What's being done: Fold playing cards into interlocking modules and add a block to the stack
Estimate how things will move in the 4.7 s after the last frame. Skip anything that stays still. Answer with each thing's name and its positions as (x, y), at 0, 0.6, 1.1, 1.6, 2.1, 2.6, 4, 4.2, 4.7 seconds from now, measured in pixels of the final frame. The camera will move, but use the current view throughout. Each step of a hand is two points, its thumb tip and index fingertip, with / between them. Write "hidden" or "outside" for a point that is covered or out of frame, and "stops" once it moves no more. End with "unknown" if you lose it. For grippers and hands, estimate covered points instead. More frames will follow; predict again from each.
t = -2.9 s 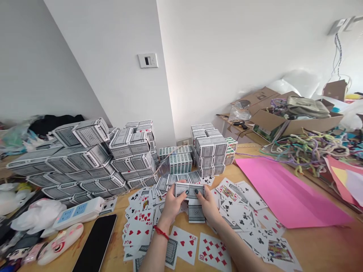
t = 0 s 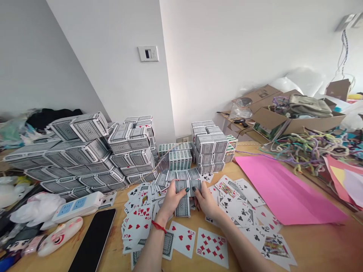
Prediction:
red face card: (226, 189) (226, 189) (226, 189) (221, 185) (215, 180) (215, 174) (206, 178) (204, 180) (203, 182)
left hand: (187, 188)/(184, 182) (184, 184)/(179, 179) (184, 185)/(180, 180) (184, 185)/(181, 179) (184, 185)/(179, 178) (183, 184)/(177, 177) (185, 184)/(180, 179) stops
right hand: (194, 189)/(199, 192) (206, 183)/(205, 184) (227, 194)/(231, 185) (218, 192)/(222, 186) (217, 183)/(221, 188) (219, 171)/(221, 173) (211, 177)/(213, 180) (209, 180)/(210, 182) (208, 185)/(208, 182)

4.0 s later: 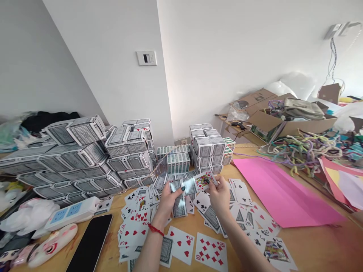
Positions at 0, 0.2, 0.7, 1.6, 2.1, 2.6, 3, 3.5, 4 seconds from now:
red face card: (204, 181) (203, 183) (202, 185) (201, 186) (201, 187) (200, 188) (199, 188) hidden hidden
right hand: (209, 180)/(212, 183) (208, 183)/(209, 185) (207, 188)/(206, 185) (203, 191)/(204, 192) (203, 191)/(204, 193) (202, 188)/(204, 195) (201, 188)/(203, 194) (200, 189)/(202, 196) (199, 187)/(196, 189)

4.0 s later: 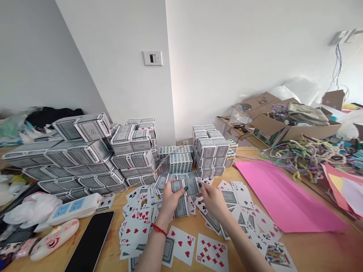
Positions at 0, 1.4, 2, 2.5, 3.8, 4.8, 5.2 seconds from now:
interlocking playing-card module: (183, 193) (191, 199) (189, 197) (188, 187) (183, 180) stops
clubs number card: (201, 206) (201, 206) (201, 206) (201, 206) (201, 203) (200, 187) (201, 188)
left hand: (185, 188)/(179, 182) (194, 193)/(188, 188) (192, 191)/(186, 185) (182, 186)/(181, 180) (179, 186)/(176, 187) stops
right hand: (201, 188)/(198, 189) (207, 186)/(200, 190) (204, 187)/(204, 180) (198, 194)/(196, 190) (209, 199)/(210, 196) (207, 189)/(205, 189) (208, 193)/(204, 192)

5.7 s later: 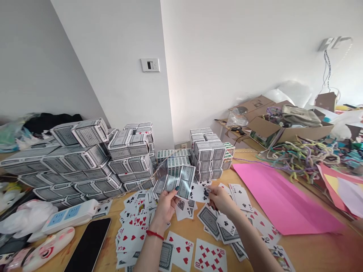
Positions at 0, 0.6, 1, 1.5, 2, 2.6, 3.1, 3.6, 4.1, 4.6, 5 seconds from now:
interlocking playing-card module: (181, 183) (183, 184) (186, 185) (187, 187) (185, 189) (180, 197) (180, 198) (183, 199) (184, 200) stops
clubs number card: (200, 192) (200, 193) (200, 194) (200, 196) (197, 199) (189, 207) (190, 209) (190, 215) (191, 217) stops
left hand: (177, 191)/(170, 195) (181, 192)/(172, 197) (183, 193)/(175, 197) (184, 194)/(173, 199) (176, 189)/(176, 186) (168, 186)/(171, 188) (169, 186)/(171, 190) (170, 187)/(173, 188) (171, 188)/(173, 188) (174, 189)/(177, 191) (172, 187)/(176, 187)
right hand: (208, 196)/(202, 194) (204, 196)/(200, 197) (203, 196)/(201, 199) (203, 198)/(198, 199) (197, 200)/(196, 202) (191, 211)/(191, 213) (192, 212)/(192, 214) (187, 201)/(191, 216) (184, 201)/(187, 216) (184, 202)/(185, 209) (186, 202)/(185, 204)

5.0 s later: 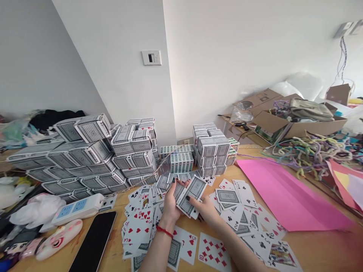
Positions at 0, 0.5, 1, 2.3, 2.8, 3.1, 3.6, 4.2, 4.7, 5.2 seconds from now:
interlocking playing-card module: (189, 196) (190, 185) (192, 193) (192, 187) (194, 192) (193, 187) (191, 185) stops
clubs number card: (194, 212) (200, 192) (199, 191) (199, 189) (200, 190) (200, 191) (199, 189) (198, 189) hidden hidden
left hand: (175, 182)/(179, 182) (188, 189)/(188, 186) (194, 197)/(193, 195) (193, 193)/(196, 194) (196, 196)/(200, 200) (195, 193)/(197, 194) (193, 192)/(194, 194) (190, 190)/(191, 190) (190, 189)/(192, 188) (190, 189)/(189, 186)
right hand: (189, 197)/(188, 199) (199, 190)/(202, 195) (200, 188)/(200, 194) (198, 191)/(196, 191) (199, 190)/(200, 195) (203, 189)/(201, 192) (199, 191)/(197, 195) (198, 192)/(196, 195) (202, 189)/(197, 196) (197, 193)/(198, 197)

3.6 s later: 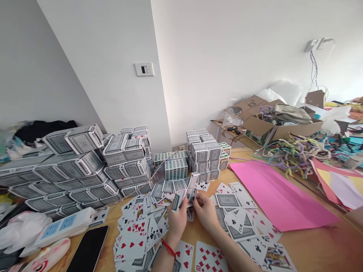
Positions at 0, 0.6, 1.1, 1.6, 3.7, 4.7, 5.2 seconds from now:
interlocking playing-card module: (186, 192) (185, 192) (184, 191) (183, 191) (184, 197) (181, 188) (180, 187)
left hand: (187, 199)/(189, 201) (185, 197)/(186, 197) (185, 196)/(187, 195) (185, 195)/(184, 193) unknown
right hand: (194, 198)/(193, 202) (193, 198)/(192, 202) (197, 195)/(192, 202) (192, 199)/(193, 204) (190, 198)/(186, 197) (195, 197)/(195, 199) (230, 204)/(227, 199)

